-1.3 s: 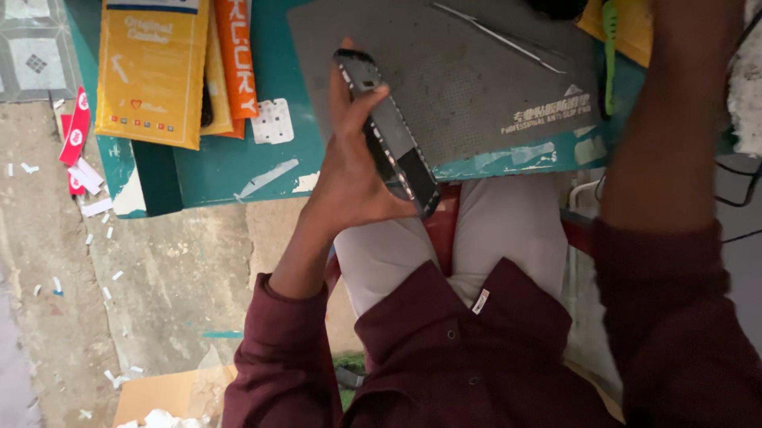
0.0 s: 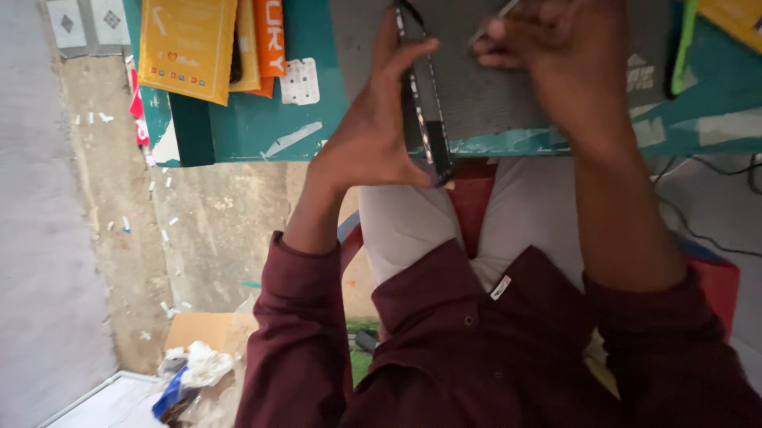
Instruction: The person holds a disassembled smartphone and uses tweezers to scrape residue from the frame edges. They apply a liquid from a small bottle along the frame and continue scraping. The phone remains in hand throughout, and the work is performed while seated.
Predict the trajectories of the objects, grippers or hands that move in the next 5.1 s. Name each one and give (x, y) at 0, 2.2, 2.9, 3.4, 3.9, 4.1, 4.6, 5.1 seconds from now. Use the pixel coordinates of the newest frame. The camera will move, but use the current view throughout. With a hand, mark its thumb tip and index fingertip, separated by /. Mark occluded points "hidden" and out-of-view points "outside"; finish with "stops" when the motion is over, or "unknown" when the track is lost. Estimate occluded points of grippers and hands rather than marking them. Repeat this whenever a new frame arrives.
disassembled smartphone frame: (423, 95) (438, 104) (435, 104) (430, 102) (431, 105) (429, 106) (430, 106) (423, 98)
left hand: (438, 178)/(423, 43) (448, 174)/(438, 47) (447, 176)/(425, 48) (445, 174)/(419, 47) (446, 174)/(417, 48) (449, 175)/(417, 48) (445, 174)/(415, 49) (439, 167)/(404, 44)
right hand: (500, 18)/outside (448, 28)/(445, 42) (453, 67)/(452, 76) (455, 68)/(452, 74) (455, 71)/(452, 76) (456, 70)/(452, 72) (456, 71)/(451, 77) (452, 84)/(454, 89)

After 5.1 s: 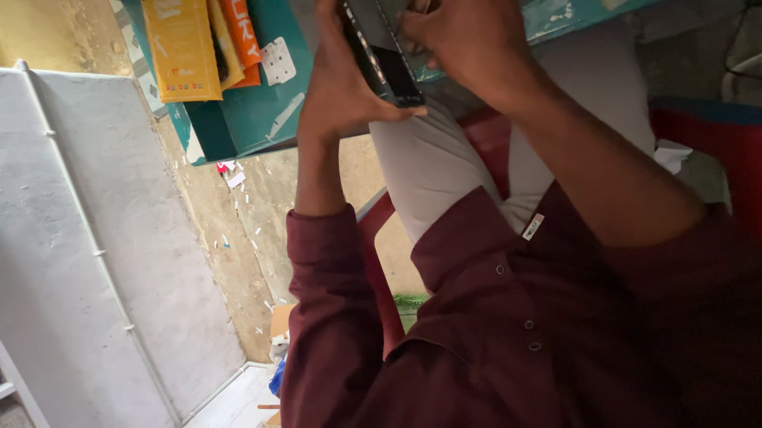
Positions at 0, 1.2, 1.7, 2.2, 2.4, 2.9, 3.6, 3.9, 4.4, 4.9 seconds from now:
disassembled smartphone frame: (379, 40) (379, 27) (378, 25) (378, 25) (377, 27) (376, 28) (374, 26) (375, 33) (361, 33) (357, 33)
metal tweezers: hidden hidden hidden (441, 11) (452, 21) (463, 36) (486, 28) (512, 2) outside outside
left hand: (422, 108)/outside (422, 91)/outside (420, 87)/outside (418, 87)/outside (416, 87)/outside (411, 88)/outside (414, 92)/outside (418, 98)/outside (411, 85)/outside (404, 93)/outside
right hand: (402, 14)/(411, 20) outside/(411, 12) (408, 5)/(406, 14) (417, 23)/(424, 31) (421, 35)/(431, 39) (428, 49)/(443, 33) (451, 38)/(470, 14) (475, 10)/outside (470, 4)/outside outside

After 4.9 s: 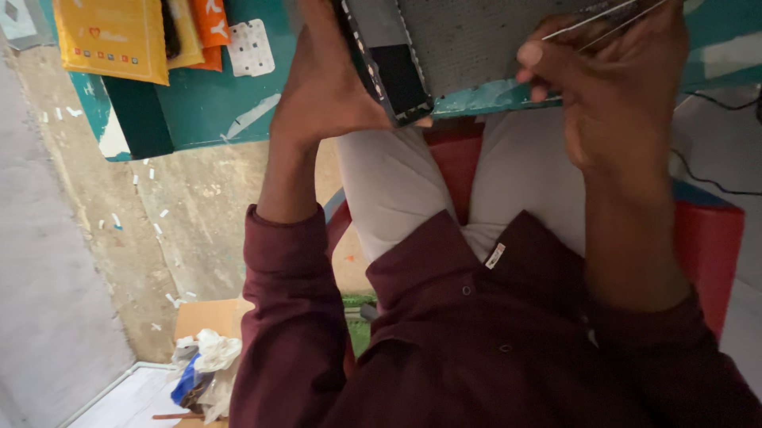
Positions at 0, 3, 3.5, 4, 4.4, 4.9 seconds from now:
disassembled smartphone frame: (383, 43) (383, 20) stops
right hand: (529, 37)/outside outside outside outside outside outside/(417, 4)

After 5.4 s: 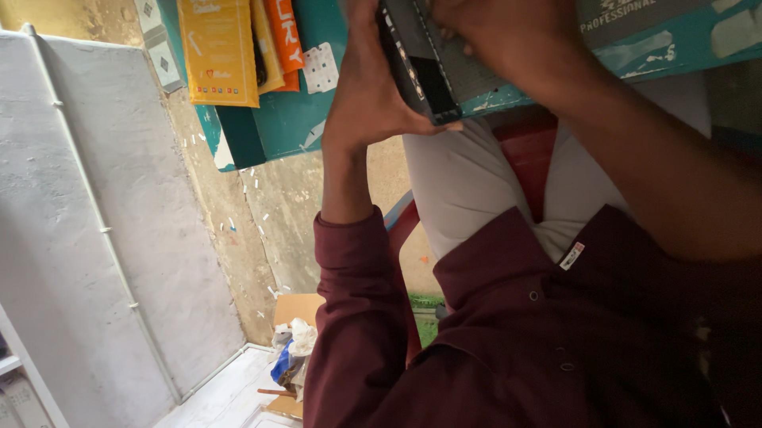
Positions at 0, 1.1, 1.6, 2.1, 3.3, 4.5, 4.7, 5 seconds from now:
disassembled smartphone frame: (417, 50) (412, 49) (410, 46) (409, 46) (406, 45) (367, 78) (364, 79) (338, 69)
metal tweezers: hidden (471, 22) (479, 30) (480, 35) hidden hidden hidden hidden
left hand: (459, 127)/outside (454, 125)/outside (454, 123)/outside (455, 122)/outside (453, 119)/outside (397, 124)/(353, 79) (393, 124)/(348, 79) (378, 128)/(310, 55)
right hand: (446, 5)/(444, 19) (441, 36)/(445, 33) (448, 38)/(460, 50) (445, 42)/(456, 51) (514, 4)/(505, 7) (500, 106)/(496, 32) (498, 111)/(490, 39) (485, 104)/(480, 32)

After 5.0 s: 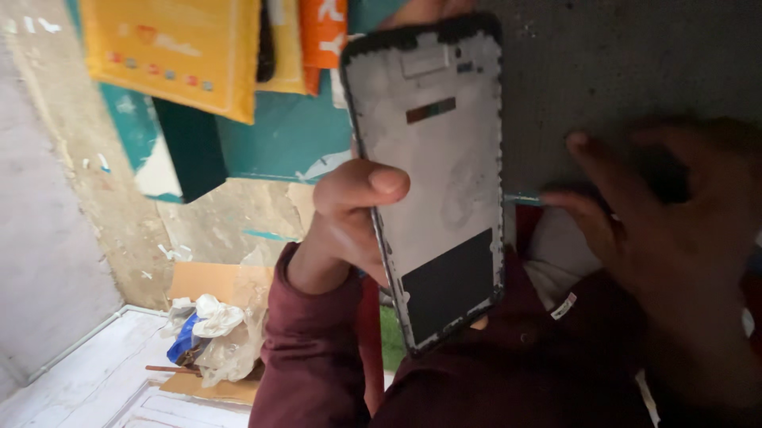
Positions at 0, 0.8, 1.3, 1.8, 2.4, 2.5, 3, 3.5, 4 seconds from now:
disassembled smartphone frame: (431, 181) outside outside outside outside outside outside outside outside
left hand: (460, 271)/(406, 167) outside/(547, 251) outside/(572, 348) outside outside outside outside/(528, 426) outside/(542, 406) outside/(546, 391)
right hand: (550, 213)/(587, 139) (562, 189)/(566, 154) (607, 175)/(608, 155) outside outside (652, 419)/(677, 427) (720, 228)/(747, 219) outside outside

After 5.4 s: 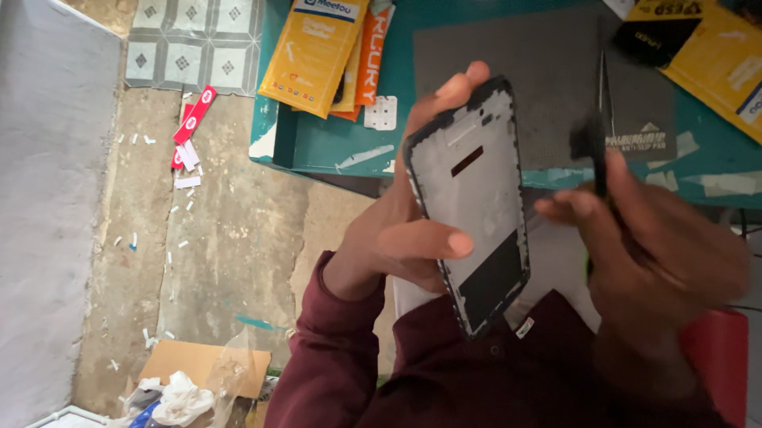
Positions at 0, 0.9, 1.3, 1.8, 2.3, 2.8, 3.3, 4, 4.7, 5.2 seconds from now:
disassembled smartphone frame: (472, 204) (461, 232) (458, 227) (479, 246) (477, 265) (469, 264) (475, 264) (491, 220) (470, 143) (461, 133)
metal tweezers: (604, 95) (604, 95) (604, 95) (604, 95) (604, 95) (604, 95) (604, 95) (604, 95) (604, 68) outside
green and black brush: (598, 184) (576, 203) (544, 213) (580, 187) (628, 158) (632, 152) (640, 144) (732, 59) (700, 60) (700, 60)
left hand: (458, 246)/(451, 95) (426, 265)/(449, 118) (424, 262)/(444, 122) (450, 323)/(456, 224) (452, 323)/(441, 231) (449, 342)/(436, 211) (454, 325)/(444, 244) (492, 295)/(481, 199) (482, 218)/(470, 103) (472, 206)/(457, 92)
right hand: (587, 187)/(597, 155) (555, 215)/(571, 179) (529, 241)/(539, 218) (562, 206)/(577, 174) (608, 167)/(622, 137) (613, 159)/(629, 130) (625, 142)/(637, 118) (722, 88)/(734, 57) (590, 111)/(601, 104) (624, 87)/(648, 77)

